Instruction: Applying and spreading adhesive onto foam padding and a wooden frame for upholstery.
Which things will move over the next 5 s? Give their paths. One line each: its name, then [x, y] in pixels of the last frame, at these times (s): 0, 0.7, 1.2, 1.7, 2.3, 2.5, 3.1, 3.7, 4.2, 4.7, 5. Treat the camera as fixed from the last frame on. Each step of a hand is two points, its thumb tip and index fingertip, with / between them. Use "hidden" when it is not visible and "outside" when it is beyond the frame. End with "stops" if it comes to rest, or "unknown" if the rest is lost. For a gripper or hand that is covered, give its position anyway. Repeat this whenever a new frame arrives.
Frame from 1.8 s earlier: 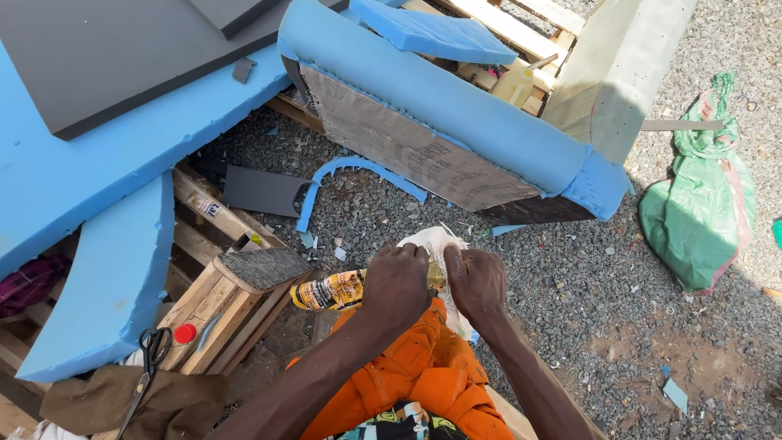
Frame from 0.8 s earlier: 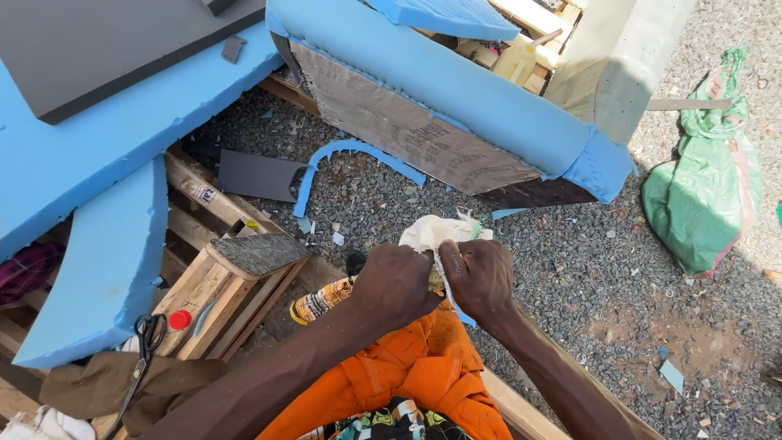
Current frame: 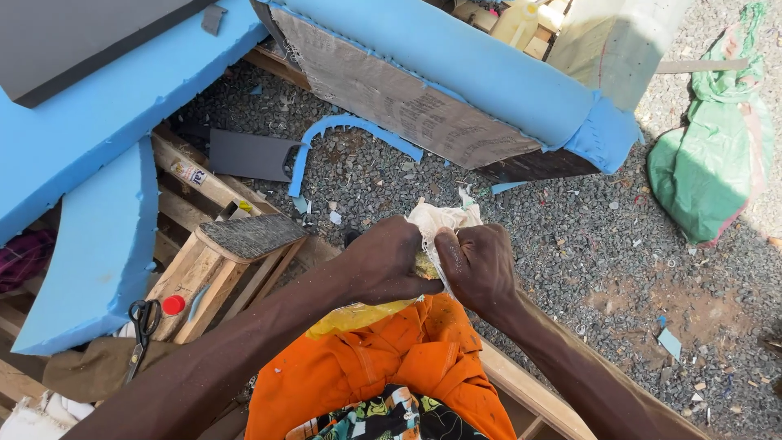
crumpled yellow plastic glue bottle: [367, 310] [369, 290] [330, 247] [309, 246] [357, 127] [381, 68] [412, 19] outside outside outside outside
white woven sack scrap: [442, 225] [476, 218] [549, 211] [440, 218] [462, 167] [473, 119] [508, 127] [476, 116] [595, 53] [601, 30] [601, 30]
left hand: [444, 285]/[410, 276] [438, 280]/[413, 266] [401, 255]/[389, 214] [383, 237]/[391, 205] [431, 143]/[430, 137] [456, 96]/[453, 95] [473, 57]/[479, 75] [430, 21]/[443, 25] outside outside [454, 4]/[451, 13]
right hand: [444, 225]/[469, 271] [530, 183]/[530, 239] [597, 157]/[555, 195] [428, 225]/[425, 204] [455, 125]/[462, 152] [489, 76]/[504, 105] [501, 52]/[507, 68] [470, 14]/[474, 38] outside outside outside

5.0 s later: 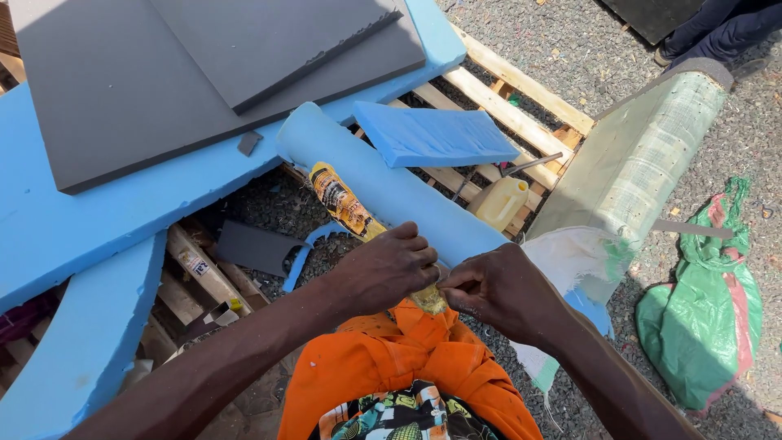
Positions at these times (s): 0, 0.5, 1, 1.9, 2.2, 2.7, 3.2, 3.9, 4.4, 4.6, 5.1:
crumpled yellow plastic glue bottle: [370, 230] [395, 237] [396, 223] [421, 244] [423, 251] [430, 244] [425, 251] [407, 240] [414, 261] [414, 265] [390, 263]
white woven sack scrap: [568, 263] [568, 263] [568, 263] [568, 263] [568, 263] [568, 263] [568, 263] [568, 263] [568, 263] [559, 248] [510, 216]
left hand: [427, 268]/[424, 271] [453, 280]/[444, 281] [455, 265]/[456, 255] [473, 291]/[467, 295] [470, 300]/[472, 300] [479, 296]/[479, 296] [473, 297]/[473, 294] [455, 282]/[458, 277] [474, 264]/[456, 238] [475, 258]/[451, 238] [451, 260]/[452, 235]
right hand: [442, 290]/[438, 295] [464, 294]/[467, 296] [495, 281]/[476, 286] [480, 313]/[495, 339] [490, 315]/[486, 345] [497, 313]/[483, 328] [480, 312]/[485, 333] [502, 265]/[484, 277] [506, 287]/[526, 289] [500, 276]/[504, 279] [522, 233]/[498, 223]

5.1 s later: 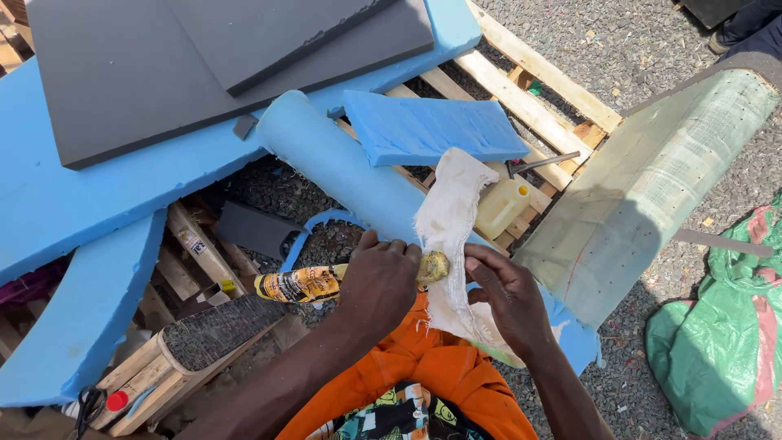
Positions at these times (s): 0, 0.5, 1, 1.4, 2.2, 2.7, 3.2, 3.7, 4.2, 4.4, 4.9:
crumpled yellow plastic glue bottle: [342, 279] [351, 285] [345, 313] [350, 327] [346, 312] [260, 379] outside outside outside outside outside
white woven sack scrap: [455, 251] [431, 239] [431, 254] [434, 261] [448, 258] [443, 251] [411, 250] [350, 255] stops
black-handled scissors: [88, 408] [88, 408] [88, 408] [88, 408] [88, 408] [88, 408] [88, 408] [83, 422] outside [24, 428] [352, 400]
left hand: [409, 279]/[414, 252] [412, 282]/[411, 266] [417, 298]/[416, 287] [426, 326]/[415, 336] [435, 303]/[405, 303] [321, 354]/[310, 341] [134, 421]/[118, 413] outside outside outside [262, 435]/[248, 415]
right hand: [481, 262]/[459, 247] [439, 248]/[449, 306] [441, 275]/[467, 306] [446, 293]/[471, 316] [438, 269]/[458, 297] [398, 231]/[418, 249] [318, 305]/[326, 273] [81, 437]/[67, 437] outside outside [292, 424]/[313, 418]

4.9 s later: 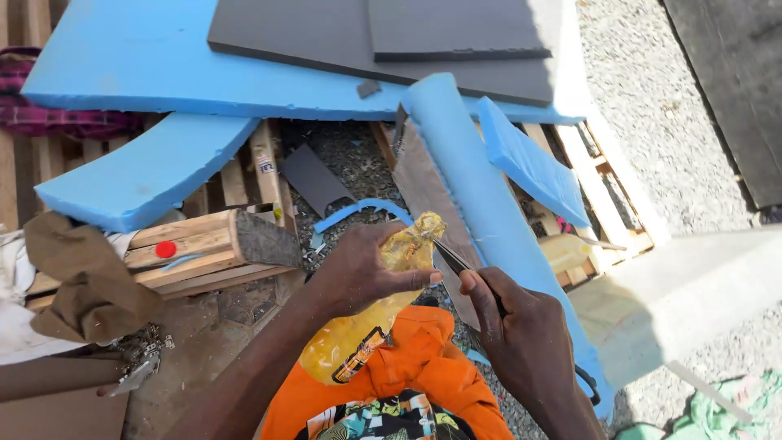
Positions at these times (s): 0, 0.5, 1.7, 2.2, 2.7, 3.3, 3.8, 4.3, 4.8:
crumpled yellow plastic glue bottle: [371, 306] [459, 363] [457, 297] [449, 285] [444, 283] [440, 285] [436, 298] [420, 300] [445, 331]
black-handled scissors: [495, 299] [586, 369] [557, 339] [532, 323] [537, 282] [522, 316] [575, 306] [579, 331] [590, 336]
left hand: [438, 280]/[410, 267] [534, 352]/[512, 284] [519, 286]/[506, 235] [515, 268]/[483, 231] [510, 266]/[476, 226] [507, 272]/[473, 229] [495, 294]/[473, 279] [482, 304]/[454, 288] [501, 341]/[480, 322]
right hand: [465, 283]/[462, 297] [575, 349]/[569, 393] [549, 282]/[537, 322] [527, 260]/[516, 300] [518, 256]/[515, 289] [523, 252]/[512, 284] [539, 287]/[554, 323] [574, 317]/[559, 318] [558, 294]/[560, 290]

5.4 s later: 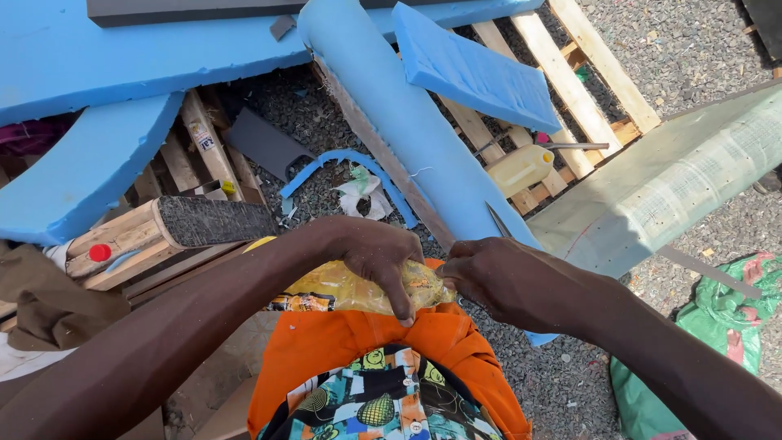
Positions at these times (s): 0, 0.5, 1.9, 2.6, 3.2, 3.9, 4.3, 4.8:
crumpled yellow plastic glue bottle: [345, 286] [327, 292] [310, 252] [300, 251] [331, 281] [335, 310] [330, 304] [331, 289]
left hand: [413, 318]/[407, 291] [395, 331]/[392, 307] [361, 319]/[404, 276] [355, 240]/[333, 230] [380, 260]/[383, 189] [396, 286]/[393, 229] [390, 280]/[410, 237] [392, 280]/[371, 258]
right hand: [446, 280]/[450, 292] [445, 309]/[451, 312] [407, 291]/[445, 333] [483, 248]/[520, 301] [380, 239]/[392, 211] [419, 246]/[425, 297] [398, 255]/[405, 289] [405, 261]/[402, 304]

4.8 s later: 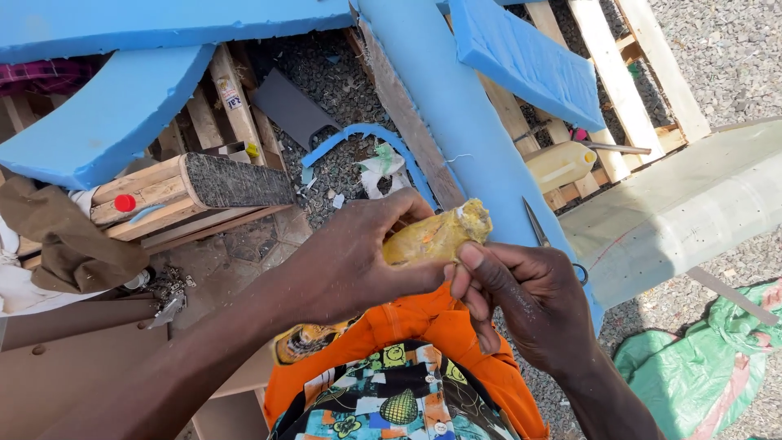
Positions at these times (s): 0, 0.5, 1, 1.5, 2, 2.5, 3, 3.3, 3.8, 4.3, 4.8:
crumpled yellow plastic glue bottle: [381, 274] [401, 276] [330, 334] [309, 260] [347, 235] [361, 259] [374, 275] [367, 280] [367, 297] [344, 306] [337, 287]
black-handled scissors: [546, 244] [546, 244] [546, 244] [546, 244] [544, 239] [549, 228] [526, 274] [509, 276] [480, 308] [490, 285] [476, 260]
left hand: [450, 273]/[423, 245] [447, 281]/[435, 244] [380, 309]/[349, 279] [374, 234]/[388, 215] [403, 217]/[397, 185] [423, 231]/[412, 219] [445, 244]/[393, 236] [441, 251]/[410, 224] [420, 275]/[413, 205] [390, 262]/[403, 212] [388, 240]/[386, 198]
right hand: [466, 254]/[453, 298] [436, 276]/[439, 326] [437, 350]/[458, 399] [488, 249]/[487, 263] [544, 224]/[556, 213] [553, 221]/[542, 227] [498, 270]/[506, 276] [484, 269]/[490, 272] [465, 276]/[463, 321] [465, 284]/[487, 294] [443, 254]/[461, 264]

